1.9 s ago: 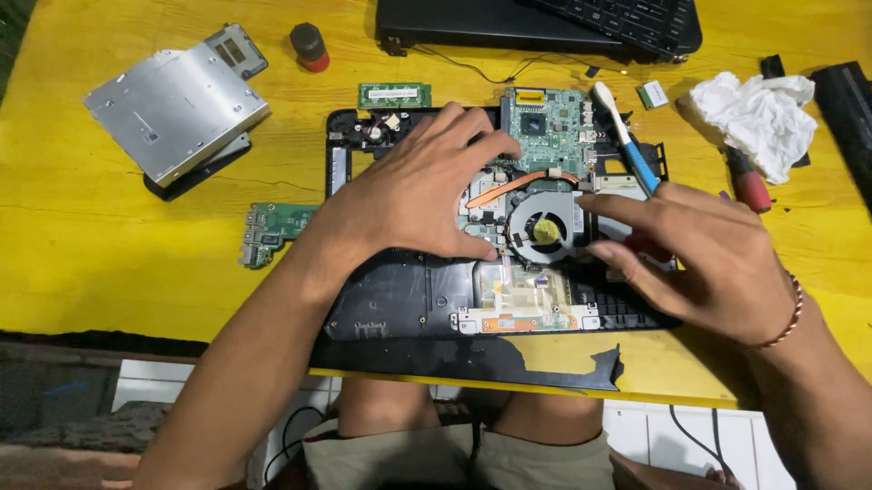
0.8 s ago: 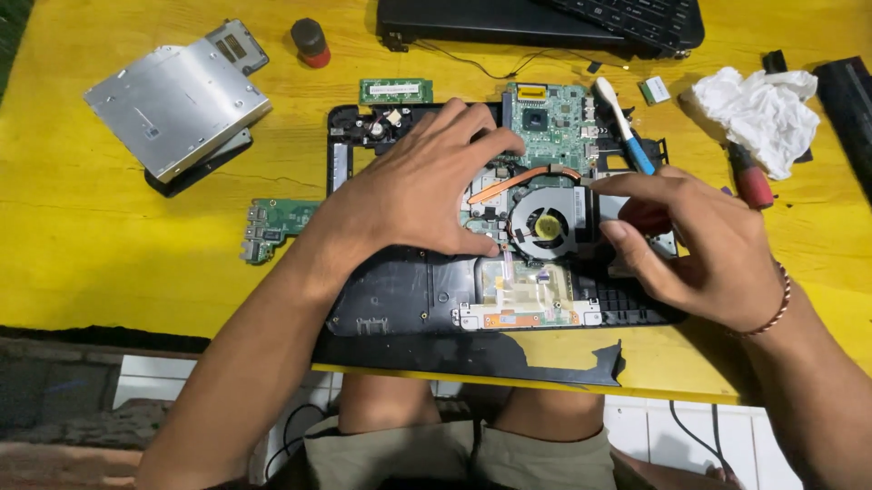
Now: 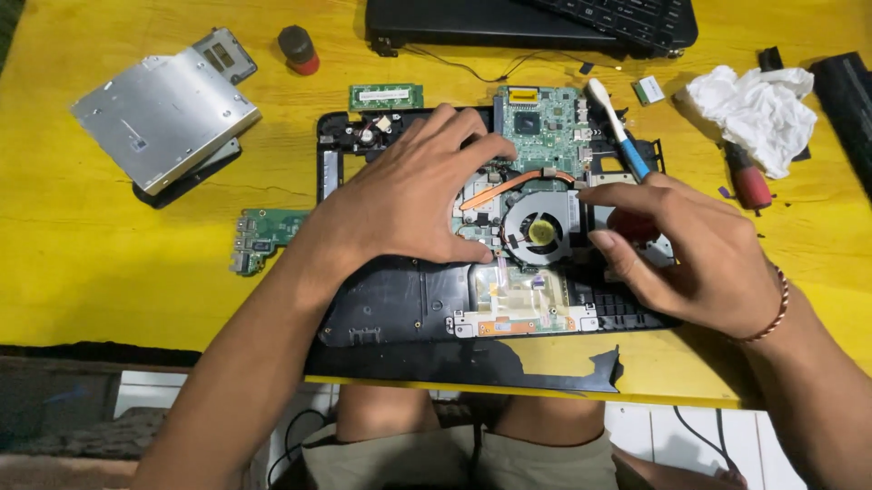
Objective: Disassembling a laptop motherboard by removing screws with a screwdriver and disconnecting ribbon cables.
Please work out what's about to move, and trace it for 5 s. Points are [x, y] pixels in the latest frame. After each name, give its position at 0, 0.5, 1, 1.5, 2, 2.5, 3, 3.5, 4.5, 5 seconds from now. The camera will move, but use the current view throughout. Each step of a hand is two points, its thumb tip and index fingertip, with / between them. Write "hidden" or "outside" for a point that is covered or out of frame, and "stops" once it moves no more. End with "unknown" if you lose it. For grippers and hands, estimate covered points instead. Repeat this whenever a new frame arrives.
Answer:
small translucent red screwdriver: [631, 226] [632, 238] [633, 235] [649, 223] [637, 227] [638, 225] [637, 228] [631, 227] [635, 227] [672, 218]
right hand: [594, 236]/[595, 199] [597, 245]/[593, 214] [597, 248]/[607, 214] [625, 238]/[632, 199] [613, 242]/[606, 201] [616, 240]/[612, 200] [614, 243]/[610, 200] [603, 254]/[611, 210] [610, 243]/[618, 213] [645, 221]/[670, 187]

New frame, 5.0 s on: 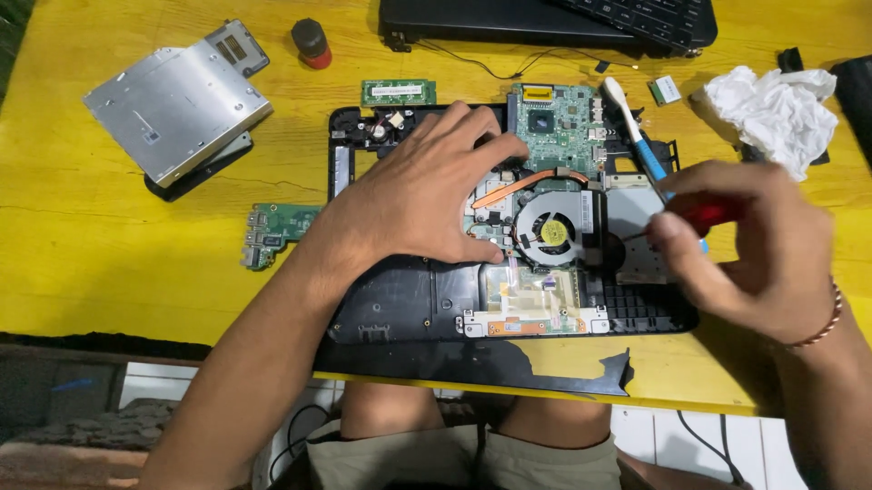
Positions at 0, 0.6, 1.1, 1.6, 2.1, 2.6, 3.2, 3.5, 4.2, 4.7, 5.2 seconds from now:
small translucent red screwdriver: [689, 219] hidden hidden [783, 168] [708, 219] [736, 212] [771, 183] [825, 161] [753, 176] [756, 161] [745, 148]
large screwdriver with red and black handle: [752, 154] [766, 156] [762, 137] [748, 195] [689, 249] [703, 244] [707, 212] [758, 182] [710, 196] [711, 183] [702, 165]
left hand: [499, 264]/[519, 158] [501, 263]/[522, 153] [501, 263]/[522, 153] [503, 263]/[524, 154] [501, 265]/[521, 155] [500, 265]/[521, 156] [560, 211]/[564, 197] [553, 202]/[553, 196] [448, 273]/[432, 289] [444, 278]/[423, 266] [462, 280]/[456, 291]
right hand: [661, 222]/[688, 188] [752, 150]/[793, 164] [752, 144]/[770, 147] [696, 209]/[729, 185] [642, 239]/[660, 252] [671, 229]/[695, 242] [695, 191]/[713, 186] [756, 158]/[770, 152] [680, 174]/[709, 176] [682, 159]/[721, 158] [682, 145]/[713, 145]

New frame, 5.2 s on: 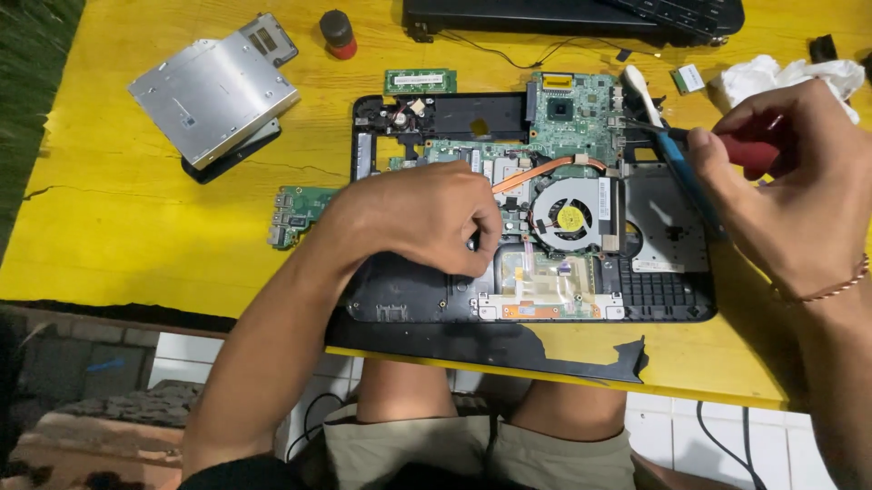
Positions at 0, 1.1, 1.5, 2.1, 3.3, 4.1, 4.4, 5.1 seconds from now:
small translucent red screwdriver: [766, 133] [760, 142] [867, 117] outside hidden [668, 195] stops
large screwdriver with red and black handle: [719, 146] [705, 131] [793, 88] [829, 78] [670, 182] [652, 152] [652, 174] [724, 191]
green laptop motherboard with fan and copper heat pipe: [501, 180] [501, 180] [501, 180] [501, 180] [501, 153] stops
left hand: [478, 262]/[473, 273] [576, 205]/[568, 213] [696, 255]/[689, 266] [699, 246]/[715, 217] [505, 216]/[534, 105] [510, 208]/[531, 99] [512, 210]/[531, 101] [508, 223]/[529, 109]
right hand: [702, 132]/[733, 131] [707, 125]/[719, 121] [795, 74]/[819, 84] [825, 71]/[858, 41] [657, 199]/[642, 179] [650, 170]/[661, 147] [639, 174]/[692, 163] [719, 212]/[744, 206]

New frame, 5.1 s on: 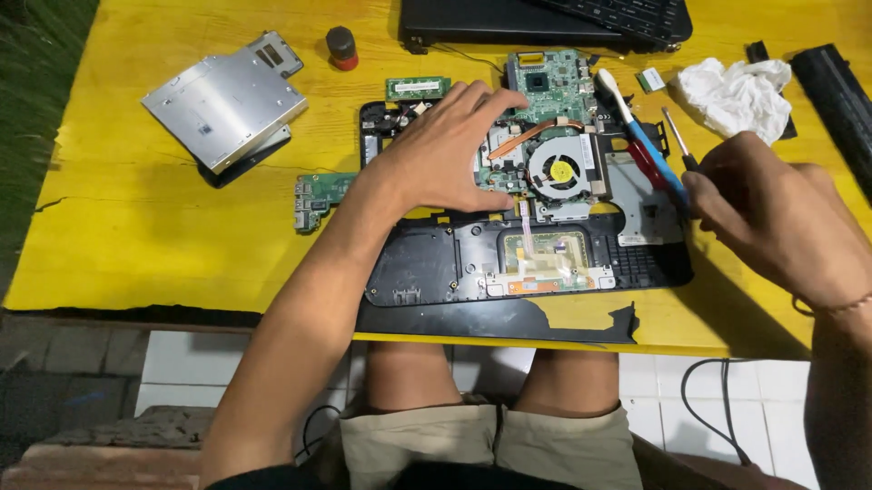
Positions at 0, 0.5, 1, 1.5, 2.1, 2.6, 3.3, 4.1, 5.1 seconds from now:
large screwdriver with red and black handle: [694, 169] [697, 274] [692, 278] [678, 278] [623, 276] [619, 267] [628, 267] [638, 266] [674, 252]
right hand: [691, 186]/[711, 181] [675, 296]/[686, 270] [674, 295]/[685, 279] [669, 298]/[674, 279] [619, 294]/[644, 279] [621, 284]/[632, 268] [635, 282]/[611, 225] [627, 294]/[625, 233] [671, 264]/[655, 227]

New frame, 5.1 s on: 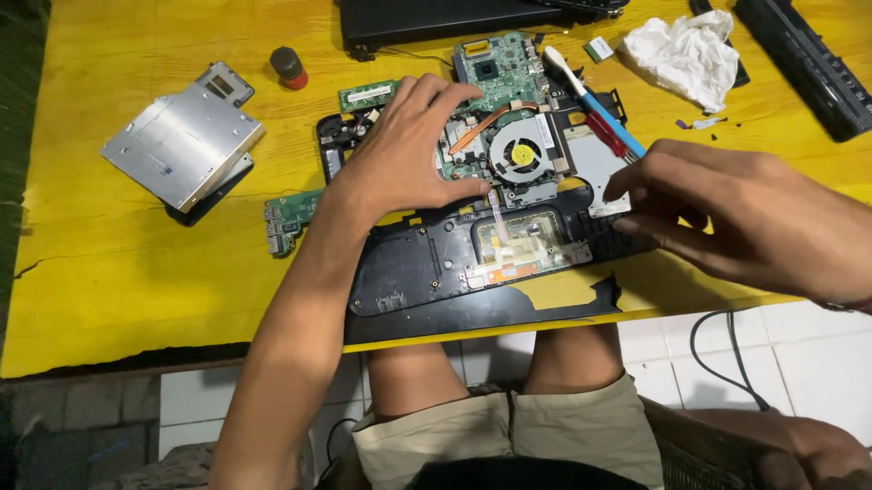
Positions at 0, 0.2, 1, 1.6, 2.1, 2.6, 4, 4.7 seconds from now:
large screwdriver with red and black handle: [636, 218] [637, 210] [670, 117] [579, 137] [631, 137] [650, 137] [550, 259] hidden
left hand: [489, 190]/[481, 94] [505, 173]/[495, 96] [539, 165]/[533, 183] [532, 145]/[547, 151] [511, 119]/[508, 123] [504, 123]/[502, 125] [478, 267]/[463, 251] [457, 241]/[468, 249]
right hand: [635, 230]/[614, 196] [637, 221]/[627, 186] [673, 104]/[660, 103] [529, 145]/[548, 131] [622, 154]/[621, 133] [641, 153]/[627, 119] [545, 277]/[542, 256] [546, 268]/[476, 268]

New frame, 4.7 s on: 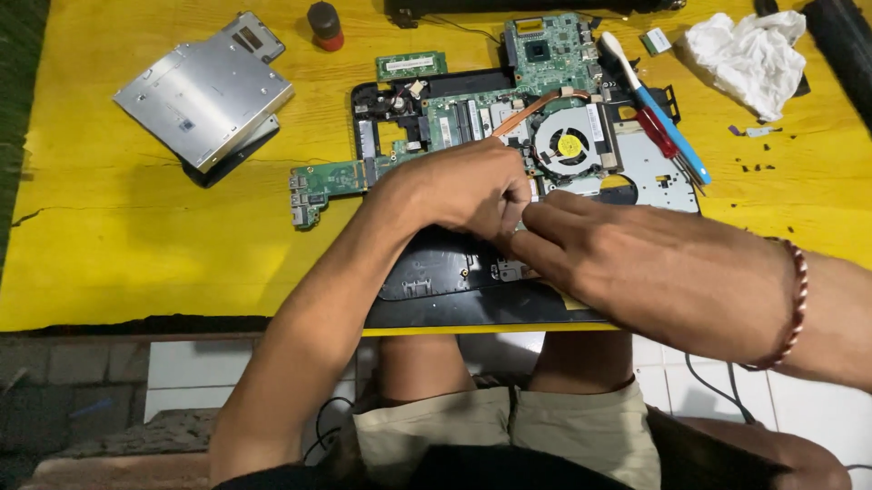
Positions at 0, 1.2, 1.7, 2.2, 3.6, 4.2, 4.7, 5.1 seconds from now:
large screwdriver with red and black handle: hidden hidden [561, 269] [561, 261] [646, 246] [626, 251] [605, 258] [605, 250]
left hand: [493, 231]/[505, 240] [500, 235]/[508, 238] [514, 234]/[505, 239] [515, 248]/[513, 235] [528, 255]/[532, 256] [532, 249]/[539, 244] [492, 243]/[496, 231] [497, 245]/[497, 232]
right hand: [597, 268]/[522, 262] [549, 259]/[559, 244] [575, 309]/[553, 257] [572, 274]/[556, 238] [647, 270]/[638, 238] [630, 280]/[630, 247] [631, 289]/[594, 267] [616, 263]/[602, 237]

